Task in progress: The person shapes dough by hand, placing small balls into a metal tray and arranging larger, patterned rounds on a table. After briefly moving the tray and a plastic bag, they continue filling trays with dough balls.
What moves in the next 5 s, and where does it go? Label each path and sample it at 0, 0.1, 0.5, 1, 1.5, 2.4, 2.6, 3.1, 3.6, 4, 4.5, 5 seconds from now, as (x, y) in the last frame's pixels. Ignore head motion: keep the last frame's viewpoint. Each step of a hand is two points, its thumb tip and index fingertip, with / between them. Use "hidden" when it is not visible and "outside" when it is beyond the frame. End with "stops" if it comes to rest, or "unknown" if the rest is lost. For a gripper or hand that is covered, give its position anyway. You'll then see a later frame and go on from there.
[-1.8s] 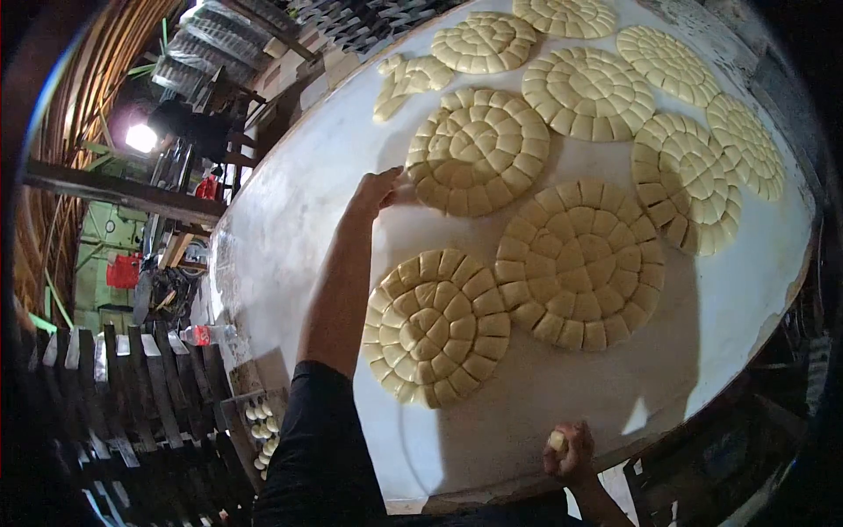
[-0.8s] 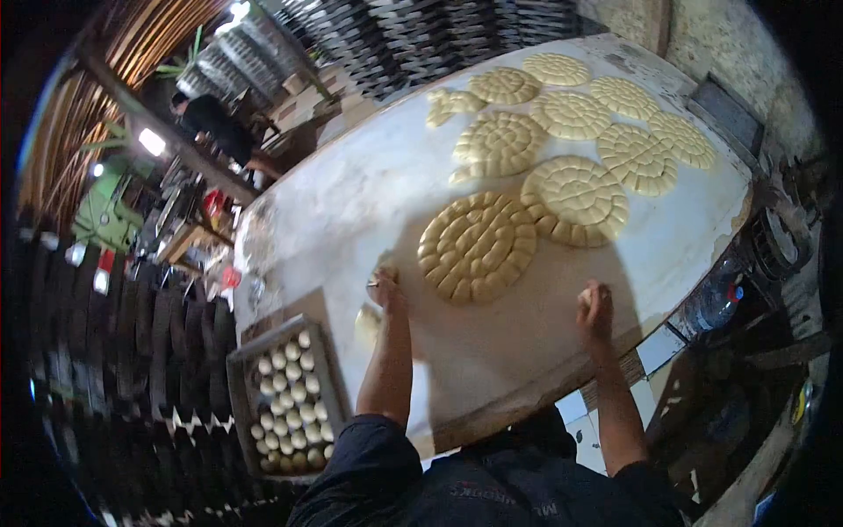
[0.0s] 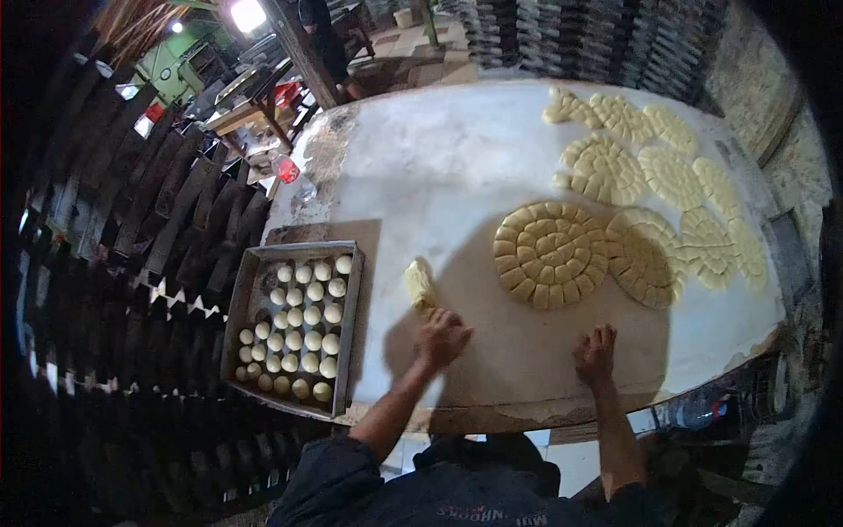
small dough ball: hidden hidden hidden hidden hidden (564, 184) (564, 184) (576, 189) (523, 261) (457, 391) (540, 371) hidden
left hand: (466, 332)/(460, 328) (483, 346)/(478, 342) (484, 327)/(473, 321) (466, 328)/(462, 319) (249, 318)/(244, 308) (495, 235)/(493, 205) (567, 196)/(566, 179) (579, 188)/(575, 188) (534, 262)/(525, 254) (427, 408)/(432, 377) (442, 377)/(439, 384) (417, 370)/(410, 358)
right hand: (577, 351)/(584, 346) (563, 357)/(571, 350) (571, 323)/(577, 322) (585, 303)/(591, 306) (502, 314)/(509, 307) (570, 327)/(575, 323) (628, 347)/(632, 345) (635, 340)/(635, 345) (629, 340)/(628, 342) (461, 387)/(474, 367) (559, 364)/(568, 355) (555, 387)/(560, 376)

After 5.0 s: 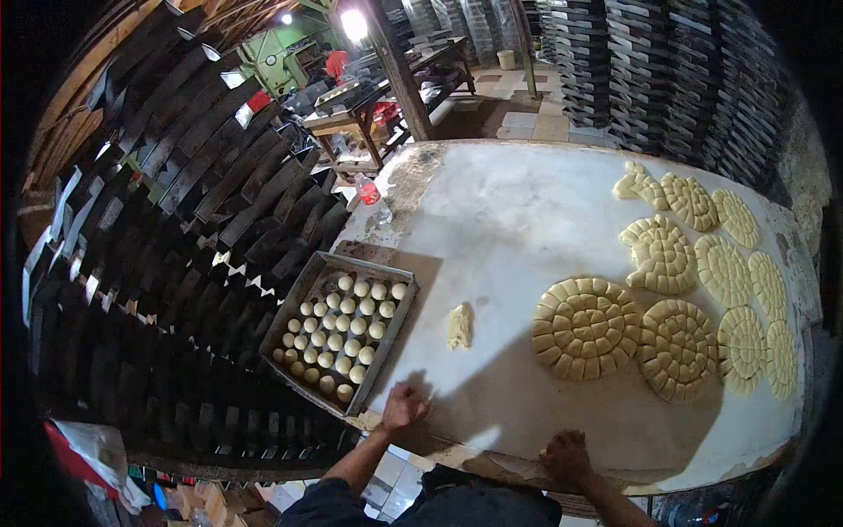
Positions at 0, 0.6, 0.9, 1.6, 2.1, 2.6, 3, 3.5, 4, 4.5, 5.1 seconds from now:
small dough ball: hidden hidden hidden (454, 430) (495, 397) hidden hidden hidden (310, 284) hidden hidden
small dough ball: hidden hidden hidden (428, 398) hidden hidden hidden hidden (313, 289) hidden hidden
left hand: (431, 399)/(429, 387) (448, 379)/(444, 371) (448, 425)/(452, 417) (427, 404)/(441, 388) (442, 387)/(444, 378) (467, 388)/(462, 380) (434, 378)/(435, 371) (352, 359)/(356, 353) (318, 302)/(310, 282) (502, 294)/(515, 270) (642, 265)/(630, 271)
right hand: (551, 452)/(559, 443) (516, 415)/(522, 403) (515, 442)/(520, 431) (458, 401)/(458, 411) (494, 390)/(498, 398) (494, 415)/(501, 408) (514, 399)/(522, 392) (532, 428)/(534, 431) (308, 289)/(310, 281) (544, 378)/(549, 378) (639, 433)/(639, 435)

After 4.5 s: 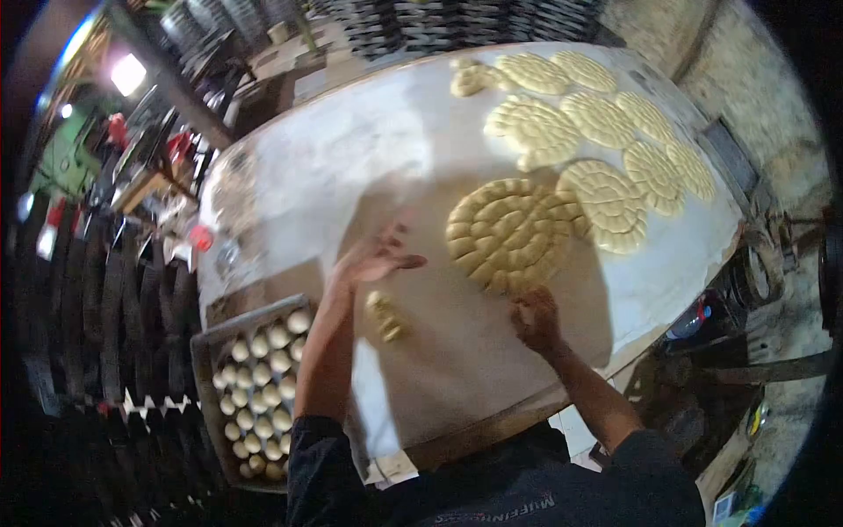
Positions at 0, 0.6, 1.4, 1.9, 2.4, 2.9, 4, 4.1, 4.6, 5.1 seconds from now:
small dough ball: hidden (531, 162) (587, 370) (593, 340) (597, 317) (599, 298) (200, 377) (199, 379) hidden hidden
left hand: (423, 256)/(415, 221) (523, 147)/(511, 158) (570, 369)/(565, 341) (466, 399)/(455, 395) (504, 392)/(500, 382) (449, 379)/(444, 379) (199, 423)/(173, 413) (219, 480)/(199, 477) (389, 523)/(372, 515) outside
right hand: (515, 309)/(520, 306) (623, 295)/(625, 297) (576, 368)/(579, 351) (619, 332)/(615, 329) (581, 352)/(580, 342) (589, 298)/(591, 291) (212, 373)/(206, 365) (237, 398)/(230, 390) (230, 486)/(223, 482) unknown

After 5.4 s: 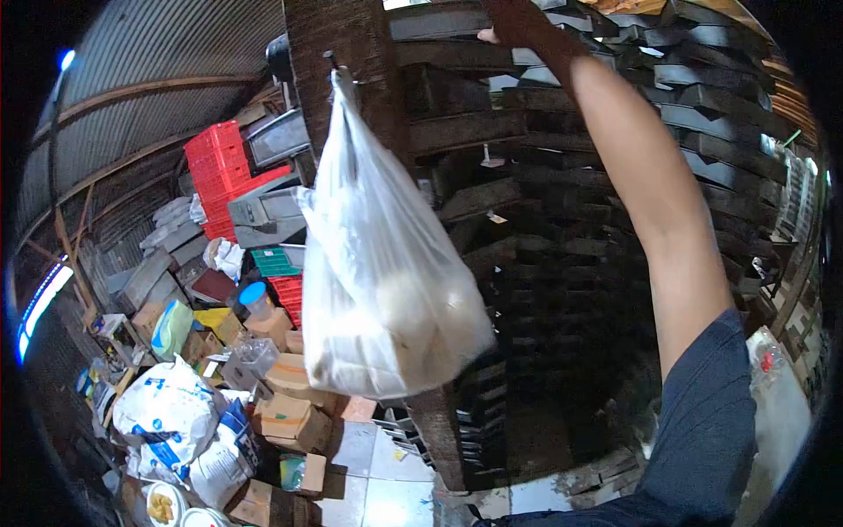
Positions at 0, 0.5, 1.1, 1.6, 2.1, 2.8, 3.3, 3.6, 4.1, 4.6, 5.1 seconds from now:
square metal tray with dark round marks: hidden hidden (770, 166) (722, 427) (719, 425) (717, 437) stops

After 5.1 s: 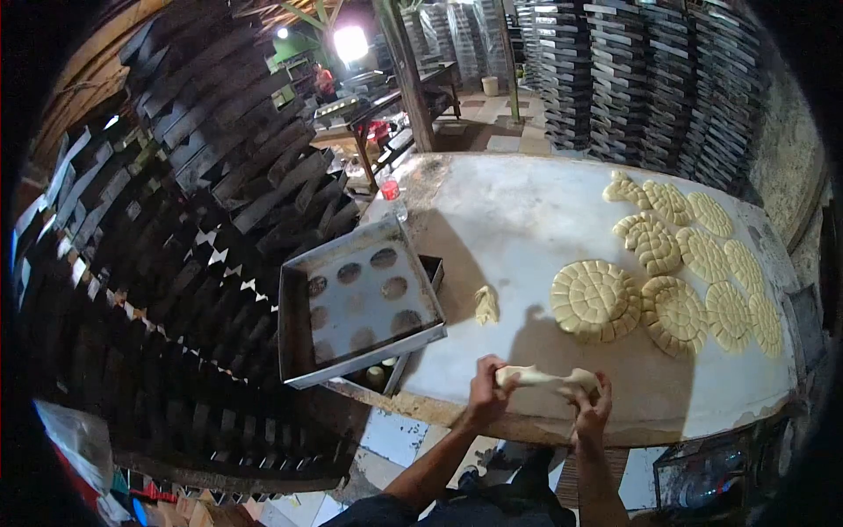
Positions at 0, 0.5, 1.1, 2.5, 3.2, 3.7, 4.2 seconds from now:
small dough ball: (547, 381) (619, 412) hidden hidden hidden hidden (478, 344)
left hand: (511, 373)/(498, 363) (512, 360)/(504, 346) (534, 340)/(528, 336) (465, 380)/(464, 384) (501, 344)/(492, 337) (493, 343)/(491, 337) (317, 351)/(317, 334)
right hand: (584, 389)/(594, 374) (630, 386)/(637, 380) (594, 380)/(600, 370) (478, 332)/(483, 330) (548, 369)/(551, 359) (535, 350)/(540, 343) (461, 331)/(460, 334)

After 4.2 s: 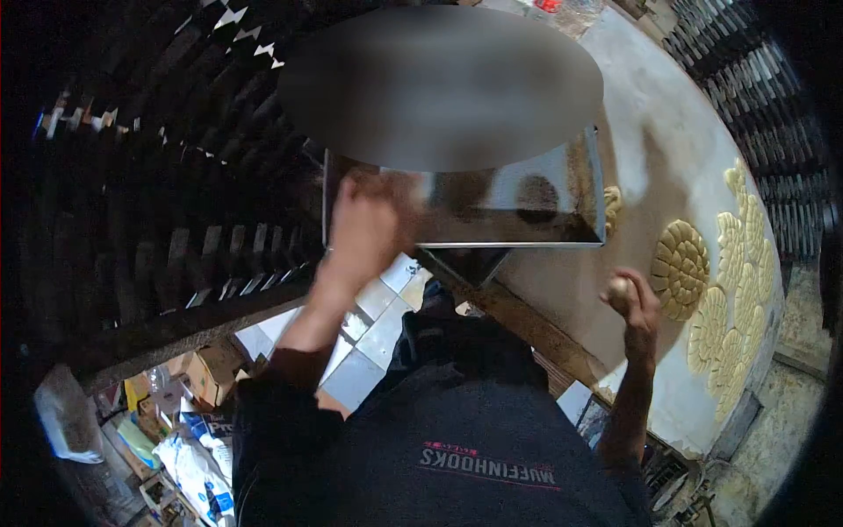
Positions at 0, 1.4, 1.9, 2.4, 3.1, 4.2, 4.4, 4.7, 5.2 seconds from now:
small dough ball: (619, 290) hidden hidden (412, 206) stops
small dough ball: hidden (716, 210) (702, 213) (676, 351) (651, 379) hidden hidden (626, 316) hidden
left hand: (413, 216)/(418, 184) (724, 215)/(714, 202) (706, 207)/(699, 209) (679, 359)/(690, 342) (616, 301)/(619, 287) (636, 282)/(639, 275) (602, 319)/(605, 315) (618, 313)/(622, 302) (628, 317)/(625, 314)
right hand: (629, 283)/(617, 276) (675, 384)/(674, 386) (678, 386)/(677, 388) (671, 363)/(673, 350) (654, 372)/(658, 372) (676, 334)/(676, 335) (660, 364)/(658, 365) (642, 307)/(631, 303) (650, 321)/(649, 328)

